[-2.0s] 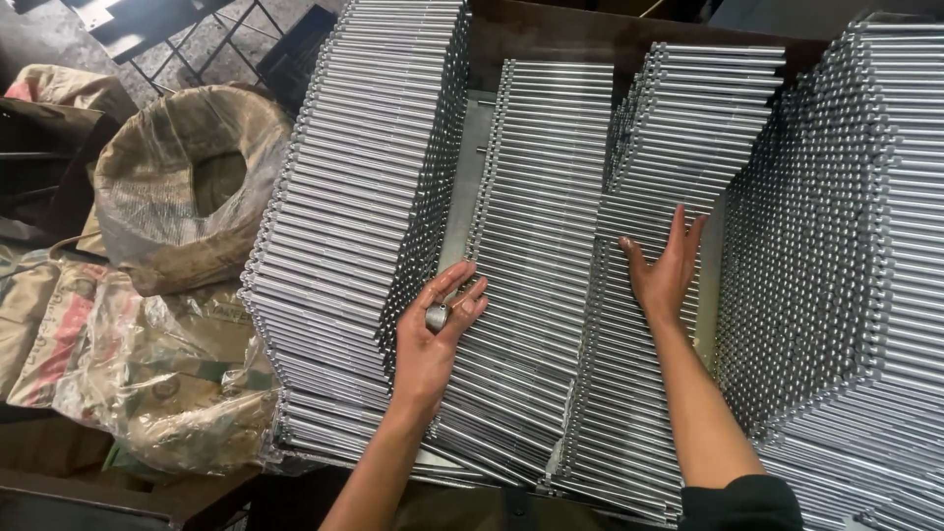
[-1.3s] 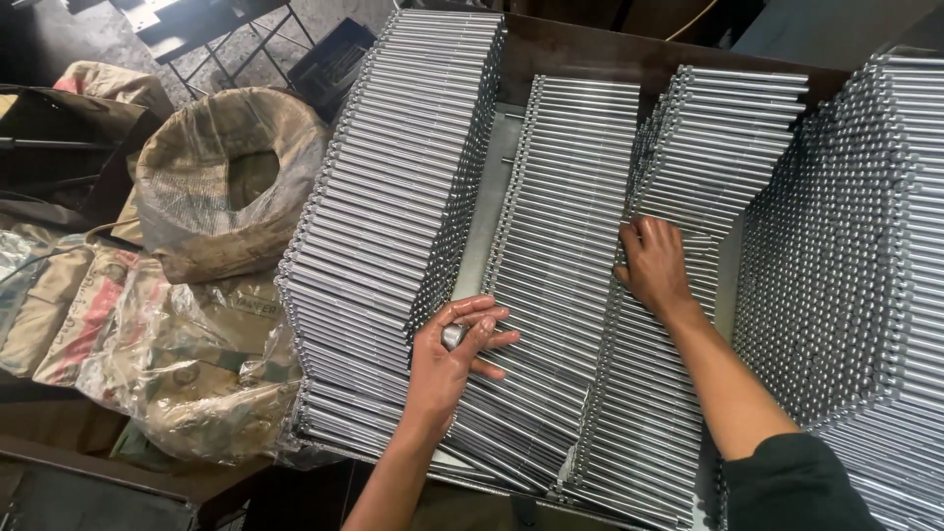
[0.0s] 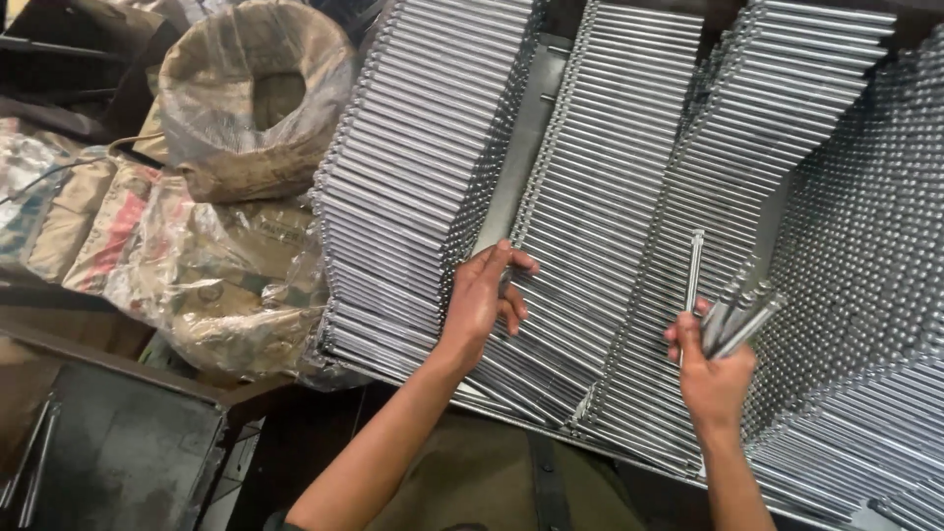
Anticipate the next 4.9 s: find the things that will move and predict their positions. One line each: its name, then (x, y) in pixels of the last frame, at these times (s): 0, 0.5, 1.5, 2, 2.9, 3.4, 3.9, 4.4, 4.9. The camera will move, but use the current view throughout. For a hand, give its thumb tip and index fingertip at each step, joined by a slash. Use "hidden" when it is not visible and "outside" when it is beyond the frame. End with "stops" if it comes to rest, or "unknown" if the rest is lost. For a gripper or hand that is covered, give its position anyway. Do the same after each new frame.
bunch of steel rods: (726, 324) (562, 367) (535, 376) (552, 337) (549, 336) (589, 281) (564, 292) (514, 394) (524, 368)
left hand: (506, 243)/(531, 267) (512, 277)/(529, 322) (470, 288)/(494, 330) (453, 264)/(485, 296) (478, 259)/(501, 303) (442, 262)/(483, 298) (438, 260)/(487, 281) (470, 294)/(488, 333) (461, 287)/(485, 308)
right hand: (673, 321)/(680, 307) (553, 387)/(567, 400) (524, 398)/(532, 412) (597, 360)/(560, 327) (571, 363)/(553, 329) (553, 275)/(543, 280) (553, 321)/(536, 312) (549, 407)/(509, 366) (557, 379)/(526, 353)

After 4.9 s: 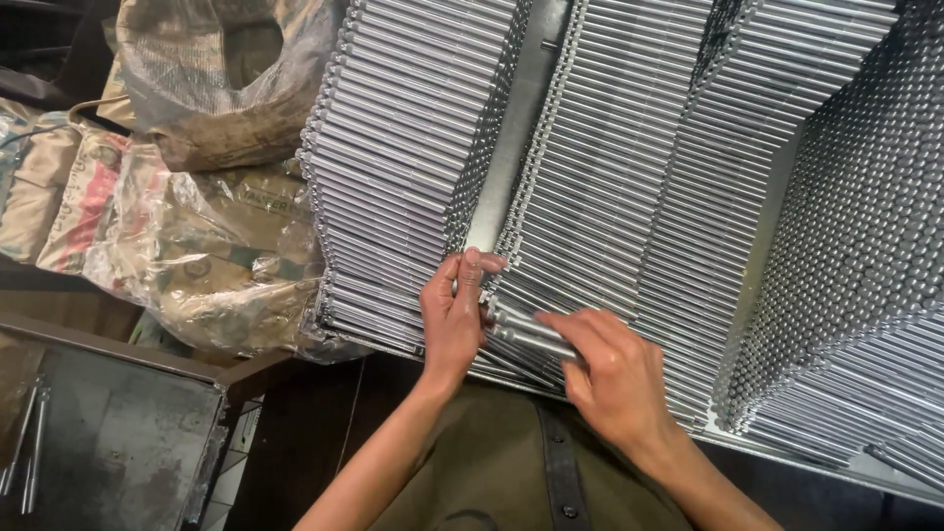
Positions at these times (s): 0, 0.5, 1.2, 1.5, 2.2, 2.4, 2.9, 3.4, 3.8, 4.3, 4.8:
small metal ring gauge: hidden hidden (512, 211) (513, 215) (516, 226) (517, 230) (508, 234) (493, 291) (506, 274) (512, 223) (522, 207)
bunch of steel rods: (540, 335) (565, 281) (574, 266) (568, 278) (588, 266) (586, 265) (609, 184) (614, 194) hidden hidden hidden
left hand: (473, 253)/(498, 274) (519, 194)/(533, 247) (534, 171)/(550, 224) (529, 183)/(548, 235) (520, 179)/(547, 232) (539, 186)/(559, 239) (549, 222)/(544, 215) (514, 294)/(508, 229) (537, 261)/(527, 199) (550, 208)/(545, 176) (564, 189)/(558, 176)
right hand: (575, 345)/(543, 320) (581, 296)/(559, 274) (584, 281)/(564, 268) (575, 288)/(557, 255) (588, 281)/(563, 268) (587, 286)/(557, 262) (599, 198)/(592, 171) (686, 240)/(713, 208) (738, 172)/(776, 157) (710, 118)/(805, 106) (675, 133)/(697, 86)

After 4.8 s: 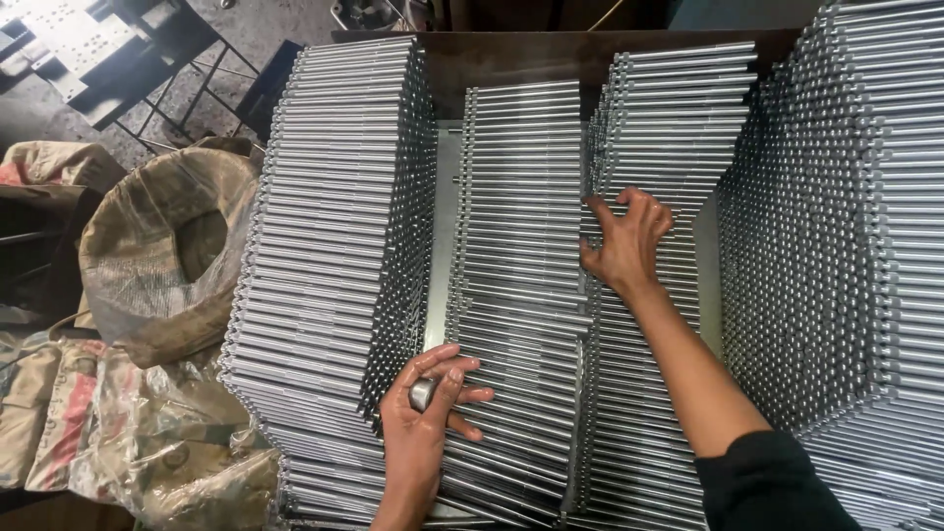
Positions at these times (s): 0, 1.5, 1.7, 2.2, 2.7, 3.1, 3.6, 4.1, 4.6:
bunch of steel rods: (643, 211) (511, 438) (512, 411) (506, 423) (501, 420) (499, 409) (493, 427) (506, 397) (488, 411)
left hand: (458, 369)/(457, 347) (455, 345)/(474, 387) (425, 343)/(456, 375) (436, 341)/(460, 380) (441, 343)/(470, 388) (431, 333)/(464, 364) (423, 334)/(460, 379) (433, 340)/(458, 371) (439, 347)/(475, 388)
right hand: (587, 240)/(591, 198) (501, 462)/(522, 484) (523, 432)/(522, 433) (513, 441)/(509, 440) (508, 445)/(495, 433) (506, 428)/(498, 417) (493, 443)/(488, 445) (515, 414)/(508, 397) (487, 424)/(487, 406)

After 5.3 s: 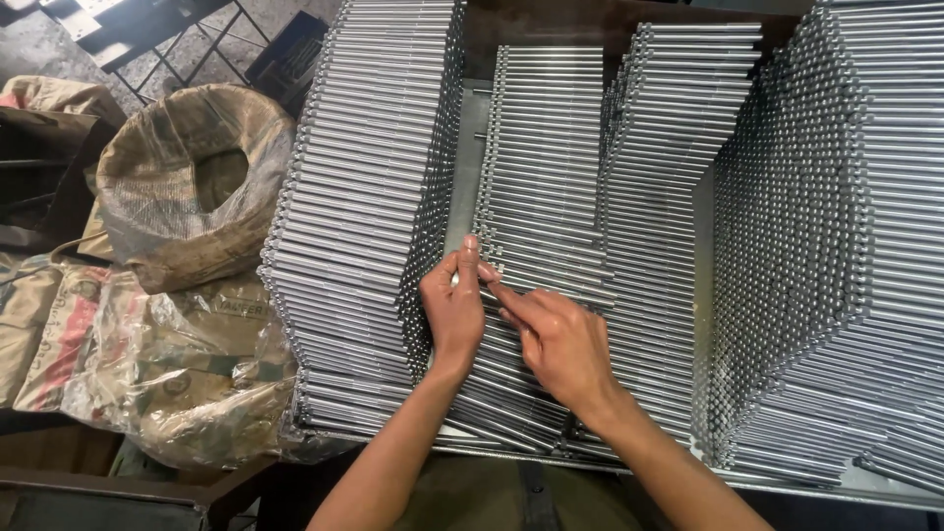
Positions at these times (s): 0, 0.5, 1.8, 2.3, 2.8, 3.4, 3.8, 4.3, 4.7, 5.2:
small metal ring gauge: (456, 279) (467, 238) (495, 49) (489, 55) (490, 60) (508, 206) (500, 276) (499, 294) (498, 309) (502, 266)
bunch of steel rods: (528, 299) (539, 240) (556, 39) (554, 35) hidden hidden hidden hidden hidden hidden
bunch of steel rods: hidden hidden hidden hidden hidden (666, 82) (663, 81) (676, 247) (686, 293) (674, 293)
left hand: (470, 239)/(491, 282) (490, 230)/(474, 187) (517, 54)/(490, 27) (512, 55)/(483, 29) (515, 52)/(497, 26) (547, 191)/(545, 189) (531, 259)/(533, 263) (539, 277)/(540, 280) (495, 274)/(517, 298) (497, 227)/(527, 255)
right hand: (513, 317)/(495, 296) (535, 270)/(524, 234) (573, 57)/outside (557, 77)/(608, 14) (668, 64)/(712, 21) (628, 104)/(678, 55) (634, 82)/(636, 62) (650, 207)/(709, 175) (656, 291)/(659, 281) (643, 307)/(626, 318)

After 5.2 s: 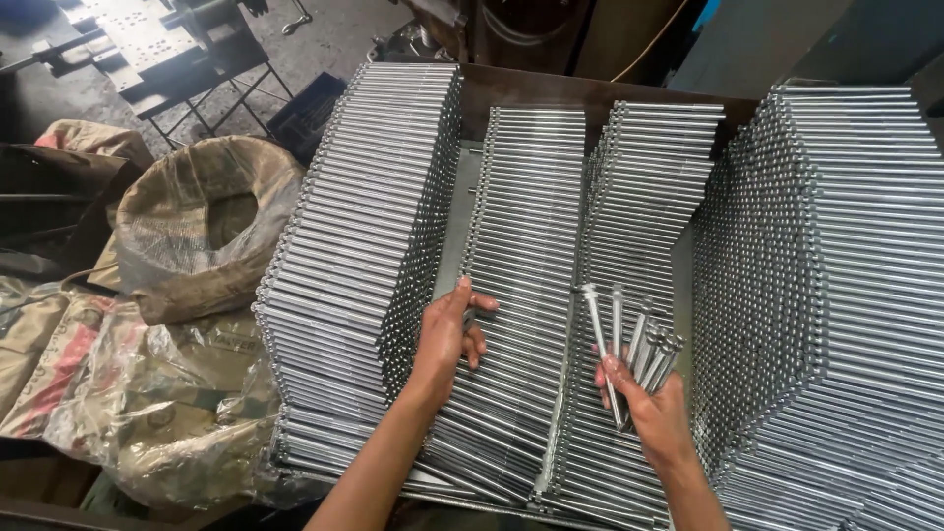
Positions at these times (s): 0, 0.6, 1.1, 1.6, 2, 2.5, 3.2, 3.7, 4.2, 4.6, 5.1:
small metal ring gauge: (469, 316) hidden hidden hidden (448, 301) (443, 306) hidden hidden hidden hidden hidden
bunch of steel rods: (634, 351) (524, 316) (528, 329) (516, 312) (549, 293) (503, 333) (509, 351) (526, 351) (545, 325) (512, 360) (498, 373)
left hand: (466, 279)/(494, 306) (450, 257)/(478, 299) (463, 264)/(476, 308) (439, 271)/(468, 293) (430, 261)/(459, 289) (430, 270)/(458, 294) (442, 275)/(466, 312) (461, 269)/(473, 302) (436, 252)/(461, 287) (454, 291)/(473, 332) (425, 291)/(452, 330)
right hand: (605, 363)/(590, 373) (525, 348)/(520, 346) (509, 361)/(504, 358) (543, 336)/(520, 306) (518, 309)/(516, 303) (498, 373)/(496, 367) (508, 374)/(504, 370) (546, 373)/(523, 342) (572, 351)/(550, 318) (521, 385)/(524, 372) (531, 395)/(518, 375)

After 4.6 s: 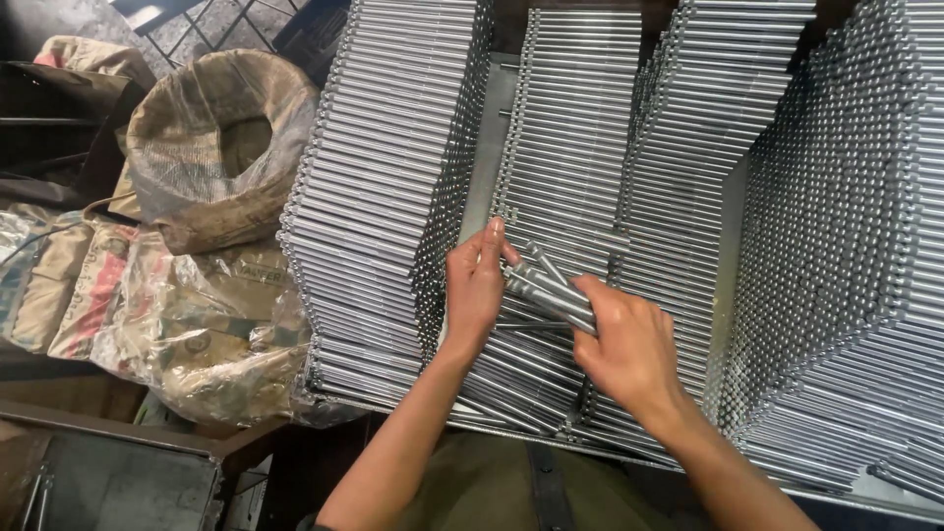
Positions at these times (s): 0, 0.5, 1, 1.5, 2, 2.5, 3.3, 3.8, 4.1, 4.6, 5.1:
small metal ring gauge: hidden hidden hidden hidden hidden hidden hidden (477, 278) (461, 265) (494, 216) (512, 103)
bunch of steel rods: (556, 295) (539, 308) (550, 304) (543, 287) (541, 309) (548, 307) (553, 285) (545, 304) (546, 277) (564, 222) (579, 108)
left hand: (496, 220)/(515, 265) (465, 219)/(494, 262) (498, 235)/(511, 282) (464, 225)/(497, 257) (507, 233)/(520, 278) (494, 220)/(511, 266) (475, 218)/(504, 257) (501, 239)/(519, 287) (488, 231)/(499, 260) (523, 214)/(507, 165) (537, 104)/(521, 59)
right hand: (565, 321)/(569, 309) (575, 331)/(560, 311) (548, 333)/(534, 325) (572, 317)/(548, 289) (553, 326)/(539, 317) (544, 319)/(538, 336) (574, 307)/(569, 277) (540, 323)/(528, 304) (543, 303)/(536, 277) (561, 258)/(558, 211) (574, 142)/(583, 96)

